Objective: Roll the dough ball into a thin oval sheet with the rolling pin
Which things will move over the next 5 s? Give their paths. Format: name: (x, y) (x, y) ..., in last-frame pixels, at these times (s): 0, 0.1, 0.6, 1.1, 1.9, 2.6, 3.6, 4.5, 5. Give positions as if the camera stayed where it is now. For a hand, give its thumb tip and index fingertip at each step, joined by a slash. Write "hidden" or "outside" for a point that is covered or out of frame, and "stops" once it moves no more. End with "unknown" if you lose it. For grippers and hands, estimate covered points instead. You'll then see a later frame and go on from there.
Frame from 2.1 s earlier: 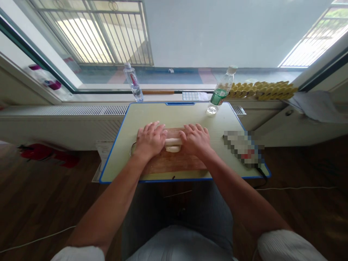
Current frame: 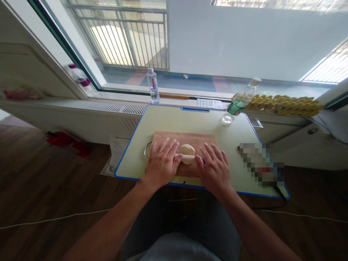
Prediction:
wooden rolling pin: (187, 158) (187, 152) (187, 157) (187, 163) (187, 148) (188, 147) (188, 137) (189, 151) (194, 141)
left hand: (180, 156)/(180, 144) (182, 145)/(180, 138) (181, 155)/(180, 143) (180, 160)/(178, 146) (182, 140)/(180, 134) (182, 137)/(180, 132) (182, 131)/(181, 126) (183, 147)/(183, 138) (191, 157)/(180, 149)
right hand: (198, 158)/(198, 149) (198, 144)/(198, 142) (197, 154)/(199, 146) (197, 161)/(201, 149) (196, 139)/(199, 137) (196, 138)/(200, 134) (196, 131)/(201, 128) (194, 157)/(196, 150) (201, 151)/(202, 154)

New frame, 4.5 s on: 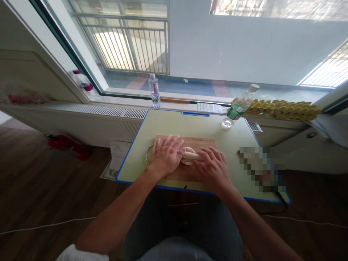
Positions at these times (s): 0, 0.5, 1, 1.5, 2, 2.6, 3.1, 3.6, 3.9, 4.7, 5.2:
wooden rolling pin: (190, 155) (195, 145) (191, 145) (187, 144) (193, 142) (199, 141) (198, 143) (197, 143) (193, 149) (187, 150) (185, 149)
piece of white dough: (188, 156) (187, 158) (187, 158) (189, 162) (192, 162) (185, 157) (192, 159) (193, 160) (188, 161) stops
left hand: (184, 150)/(184, 142) (191, 161)/(180, 152) (188, 161)/(183, 152) (194, 164)/(185, 155) (197, 169)/(188, 156) (181, 154)/(183, 148) (189, 160)/(189, 153) (191, 158)/(195, 156) (181, 146)/(183, 143) (173, 145)/(170, 134) (174, 150)/(171, 138)
right hand: (195, 161)/(196, 153) (202, 155)/(202, 158) (199, 155)/(202, 157) (196, 152)/(200, 153) (200, 151)/(203, 154) (205, 150)/(208, 156) (206, 153)/(209, 158) (205, 152)/(209, 157) (203, 156)/(205, 158) (196, 161)/(200, 161) (190, 165)/(193, 156)

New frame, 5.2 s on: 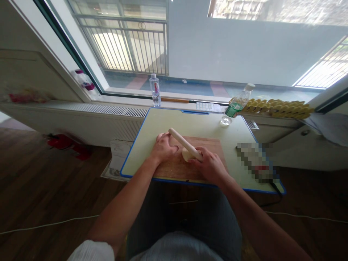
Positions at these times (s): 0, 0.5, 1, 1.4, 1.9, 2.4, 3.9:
wooden rolling pin: (186, 144) (190, 148) (191, 147) (191, 146) (194, 157) (192, 152) (191, 157)
left hand: (176, 146)/(172, 135) (181, 135)/(180, 133) (179, 137)/(181, 132) (181, 137)/(181, 130) (180, 149)/(179, 139) (179, 144)/(180, 139) (183, 143)/(182, 137)
right hand: (191, 159)/(194, 151) (198, 152)/(195, 145) (203, 143)/(201, 142) (204, 140)/(203, 137) (205, 163)/(207, 149) (203, 149)/(203, 144) (204, 152)/(207, 146)

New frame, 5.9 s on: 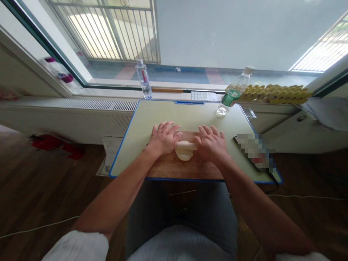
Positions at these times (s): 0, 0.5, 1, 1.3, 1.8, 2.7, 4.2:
left hand: (181, 133)/(179, 126) (181, 137)/(179, 129) (181, 141)/(180, 132) (181, 126)/(179, 121) (181, 133)/(180, 127) (180, 131)/(179, 125) (178, 129)/(174, 123)
right hand: (197, 136)/(200, 126) (200, 141)/(201, 132) (199, 144)/(200, 136) (196, 129)/(201, 122) (198, 135)/(201, 126) (197, 133)/(199, 125) (200, 124)/(205, 123)

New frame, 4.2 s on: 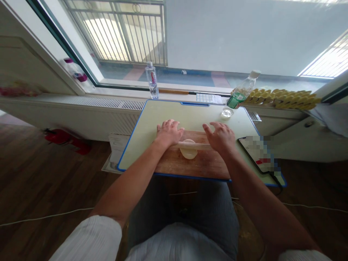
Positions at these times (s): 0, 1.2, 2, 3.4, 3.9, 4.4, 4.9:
wooden rolling pin: (192, 146) (193, 146) (194, 152) (194, 154) (193, 145) (193, 146) (193, 151)
left hand: (183, 128)/(179, 123) (185, 130)/(183, 124) (190, 142)/(186, 133) (189, 145)/(186, 134) (189, 130)/(185, 123) (189, 133)/(186, 126) (187, 140)/(184, 133)
right hand: (205, 124)/(209, 124) (202, 131)/(210, 125) (204, 142)/(210, 133) (204, 145)/(209, 136) (200, 131)/(208, 124) (201, 135)/(208, 127) (203, 141)/(209, 133)

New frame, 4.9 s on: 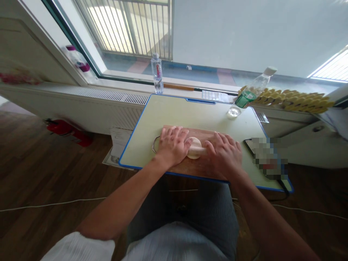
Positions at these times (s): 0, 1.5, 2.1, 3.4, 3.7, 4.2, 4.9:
wooden rolling pin: (197, 151) (195, 136) (196, 144) (196, 142) (195, 137) (195, 143) (195, 138)
left hand: (192, 139)/(188, 131) (188, 125)/(186, 123) (186, 138)/(186, 130) (190, 129)/(187, 124) (189, 120)/(186, 118) (188, 132)/(185, 127) (188, 124)/(185, 120)
right hand: (208, 141)/(214, 132) (206, 128)/(210, 123) (207, 137)/(206, 130) (210, 132)/(212, 125) (208, 127)/(211, 121) (209, 135)/(214, 127) (205, 129)/(210, 123)

